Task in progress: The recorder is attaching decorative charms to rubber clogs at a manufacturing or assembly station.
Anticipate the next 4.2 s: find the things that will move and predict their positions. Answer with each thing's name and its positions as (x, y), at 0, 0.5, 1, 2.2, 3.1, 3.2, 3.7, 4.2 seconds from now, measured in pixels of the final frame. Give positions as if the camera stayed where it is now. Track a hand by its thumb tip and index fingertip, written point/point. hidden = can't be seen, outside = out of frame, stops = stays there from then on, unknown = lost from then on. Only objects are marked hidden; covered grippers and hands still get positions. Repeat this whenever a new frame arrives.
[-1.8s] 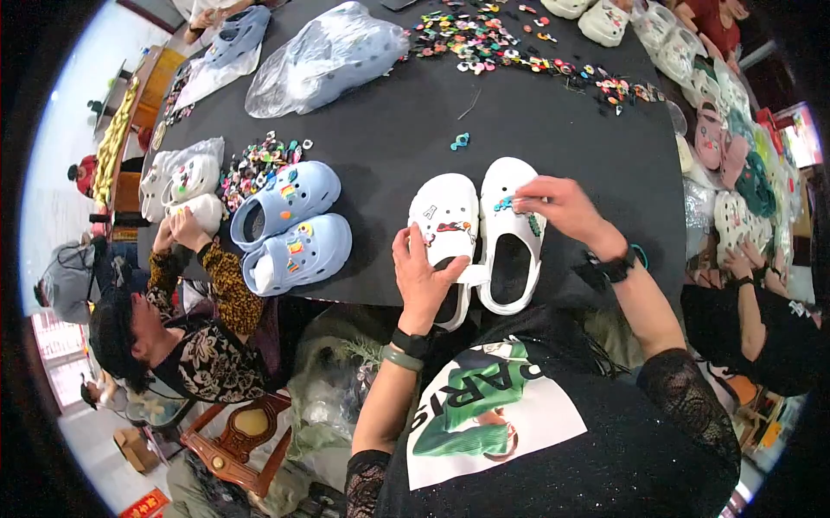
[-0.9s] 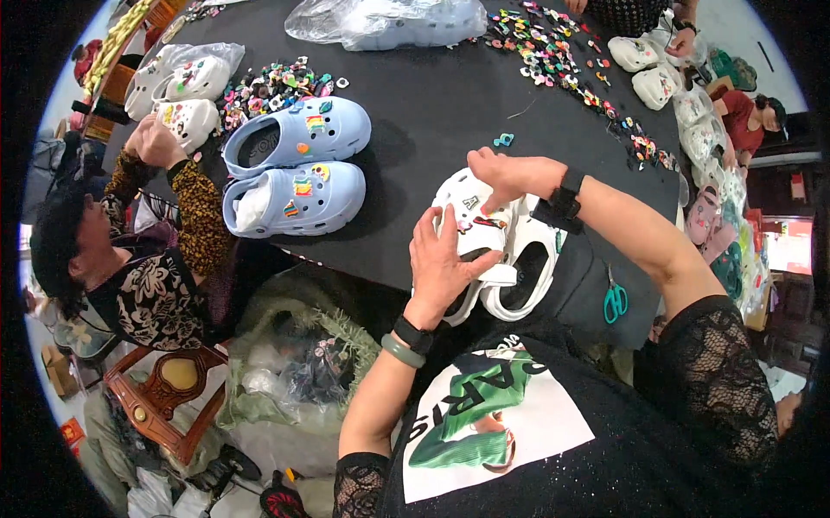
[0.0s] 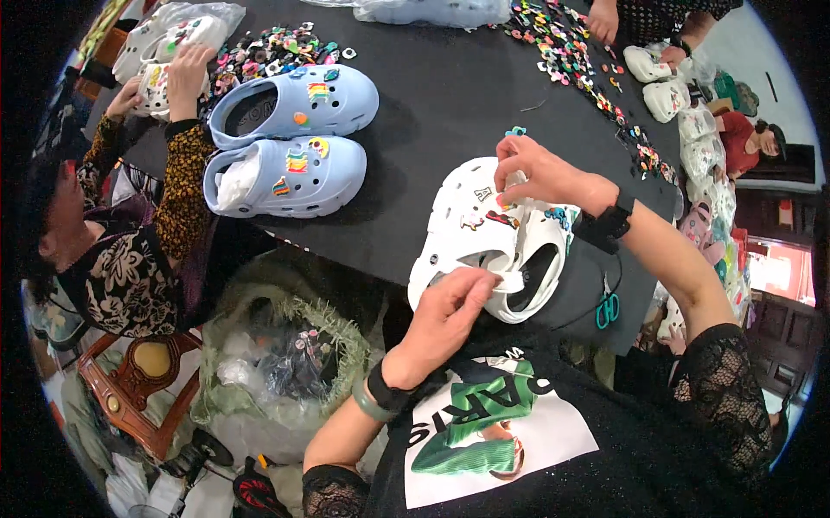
small orange charm: (503, 205) (505, 200) (506, 196) (521, 210) (532, 210) (532, 212) (526, 219) (501, 205)
left hand: (486, 288)/(493, 280) (481, 266)/(491, 249) (498, 228)/(500, 211) (514, 256)/(508, 225) (525, 257)/(519, 226) (522, 258)/(519, 230) (523, 262)/(522, 237) (500, 240)/(495, 214)
right hand: (505, 205)/(507, 189) (496, 206)/(472, 161) (504, 199)/(480, 159) (527, 217)/(525, 202) (540, 212)/(540, 203) (538, 214)/(539, 203) (530, 220)/(506, 167) (504, 202)/(490, 163)

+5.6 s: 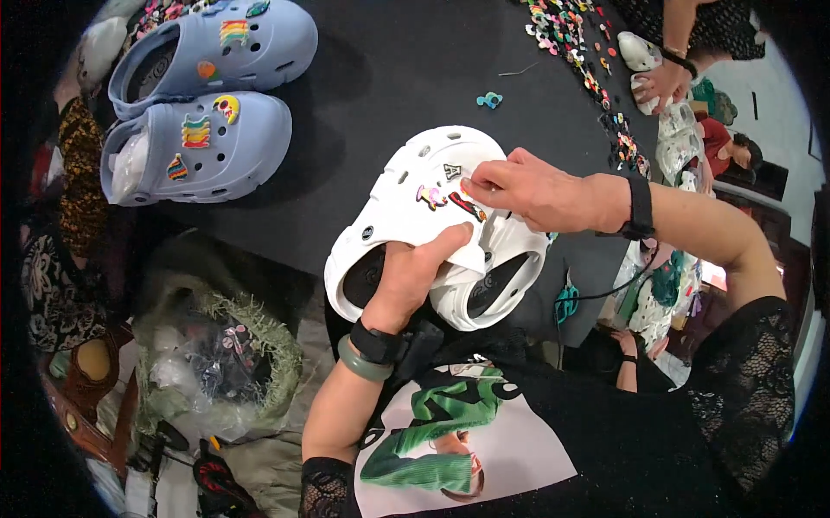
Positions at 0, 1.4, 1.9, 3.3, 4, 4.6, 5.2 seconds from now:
white clog with letter A and red charms: (412, 218) (362, 143) (364, 130) (308, 102) (440, 191) (418, 197) (608, 228)
white clog with blue and green charms: (499, 269) (499, 269) (499, 269) (499, 269) (515, 218) (497, 212) (645, 214)
left hand: (466, 231)/(460, 195) (441, 124)/(415, 171) (432, 175)/(388, 178) (352, 173)/(364, 153) (434, 232)/(406, 255) (312, 252)/(306, 273) (329, 252)/(319, 267)
right hand: (510, 206)/(467, 191) (450, 393)/(449, 389) (433, 370)/(433, 368) (464, 267)/(478, 276) (433, 256)/(473, 253) (446, 235)/(455, 242) (635, 249)/(652, 230)

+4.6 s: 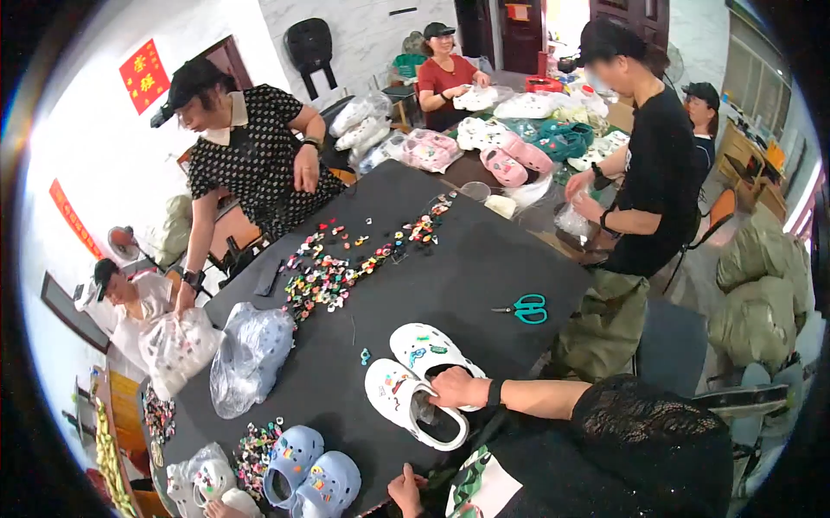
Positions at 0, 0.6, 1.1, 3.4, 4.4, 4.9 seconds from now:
white clog with letter A and red charms: (412, 403) (494, 241) (513, 255) (506, 247) stops
white clog with blue and green charms: (437, 360) (484, 205) (489, 248) (527, 220) stops
clear plastic bag: hidden outside outside (388, 306) (406, 384) (415, 393)
black clog with white and pink charms: hidden hidden hidden (402, 295) (379, 388) (391, 404)
left hand: (410, 468)/(421, 476) (421, 460)/(433, 468) outside (353, 354)/(351, 331) (358, 431)/(361, 424) (385, 449)/(395, 439)
right hand: (432, 400)/(444, 393) (510, 222)/(495, 201) (502, 381)/(472, 372) (448, 322)/(426, 338) (452, 359)/(434, 338) (445, 359)/(448, 356)

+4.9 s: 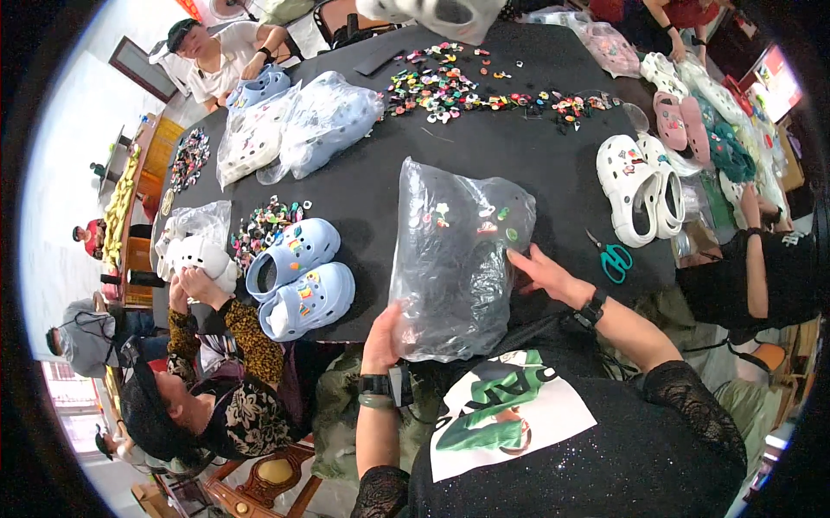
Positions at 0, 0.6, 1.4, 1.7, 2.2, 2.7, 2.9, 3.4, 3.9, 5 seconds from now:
clear plastic bag: (456, 262) (464, 241) (446, 237) (440, 246) (455, 232) (449, 239) (452, 231) (459, 235) (478, 257) (362, 335)
black clog with white and pink charms: (428, 259) (440, 255) (439, 253) (435, 257) (446, 241) (447, 250) (445, 240) (442, 252) (456, 275) (486, 222)
black clog with green and red charms: (495, 253) (475, 215) (455, 203) (455, 206) (461, 191) (454, 197) (461, 189) (459, 203) (466, 226) (532, 193)
left hand: (392, 302)/(408, 296) (474, 308)/(476, 320) (435, 294)/(437, 309) (435, 285)/(436, 304) (436, 281)/(437, 300) (440, 285)/(442, 304) (433, 283)/(437, 298) (391, 239)/(373, 233) (393, 263)/(415, 254) (284, 388)/(276, 367)
right hand: (513, 250)/(512, 246) (537, 297)/(536, 295) (498, 250)/(492, 252) (514, 247)/(502, 223) (501, 207)/(492, 205) (465, 219)/(465, 213) (489, 215)/(478, 208) (474, 235)/(468, 218) (500, 266)/(494, 256) (514, 207)/(521, 197)

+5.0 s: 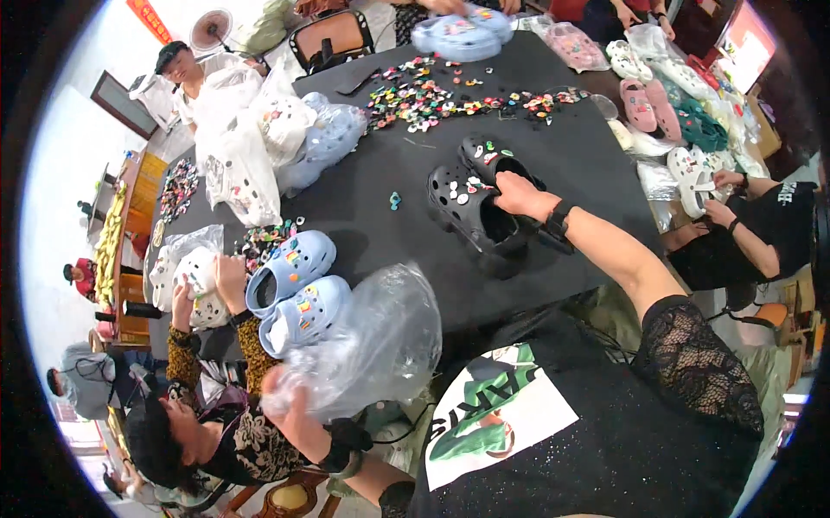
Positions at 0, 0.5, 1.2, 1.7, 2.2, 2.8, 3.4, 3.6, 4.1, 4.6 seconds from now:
clear plastic bag: (363, 343) (405, 318) (453, 260) (434, 256) (517, 231) (507, 247) (485, 245) (484, 240) (423, 284) (436, 290)
black clog with white and pink charms: (472, 218) (446, 193) (446, 193) (446, 193) (455, 224) (455, 217) (451, 211) (451, 213) (424, 244) (424, 249)
black clog with green and red charms: (512, 185) (498, 178) (498, 178) (498, 178) (498, 178) (498, 178) (498, 178) (498, 178) (484, 245) (482, 255)
left hand: (291, 395)/(281, 376) (326, 337)/(329, 326) (421, 358)/(415, 351) (409, 294)/(402, 281) (508, 275)/(496, 261) (494, 279)/(483, 254) (509, 272)/(488, 262) (502, 258)/(484, 266) (423, 296)/(407, 294) (425, 279)/(421, 281)
right hand: (497, 202)/(502, 191) (415, 388)/(371, 351) (470, 281)/(454, 277) (464, 251)/(453, 221) (519, 230)/(514, 214) (512, 236)/(500, 222) (459, 211)/(438, 192) (479, 217)/(465, 185) (503, 279)/(509, 240) (418, 197)/(417, 198)

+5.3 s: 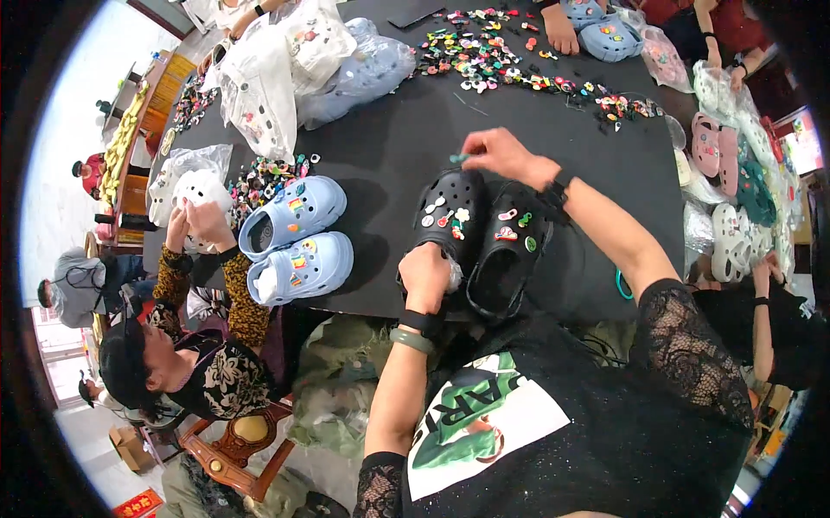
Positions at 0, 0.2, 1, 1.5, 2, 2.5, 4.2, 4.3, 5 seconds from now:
clear plastic bag: (450, 273) (452, 269) (466, 264) (477, 269) (475, 269) (478, 272) (450, 280) (450, 280) hidden
teal charm: (458, 158) (456, 189) (456, 195) (459, 196) (457, 189) (460, 195) (470, 181) (469, 178) (464, 189)
left hand: (439, 256)/(434, 257) (439, 253)/(435, 254) (449, 256)/(447, 255) (454, 253)/(454, 255) (453, 252)/(453, 254) (454, 257)/(453, 260) (427, 255)/(426, 240) (420, 257)/(423, 247) (451, 225)/(460, 230)
right hand: (465, 166)/(466, 155) (468, 192)/(467, 185) (483, 206)/(475, 199) (486, 214)/(481, 206) (466, 196)/(471, 184) (467, 204)/(462, 165) (475, 184)/(473, 180) (473, 177)/(471, 175) (470, 193)/(467, 187)

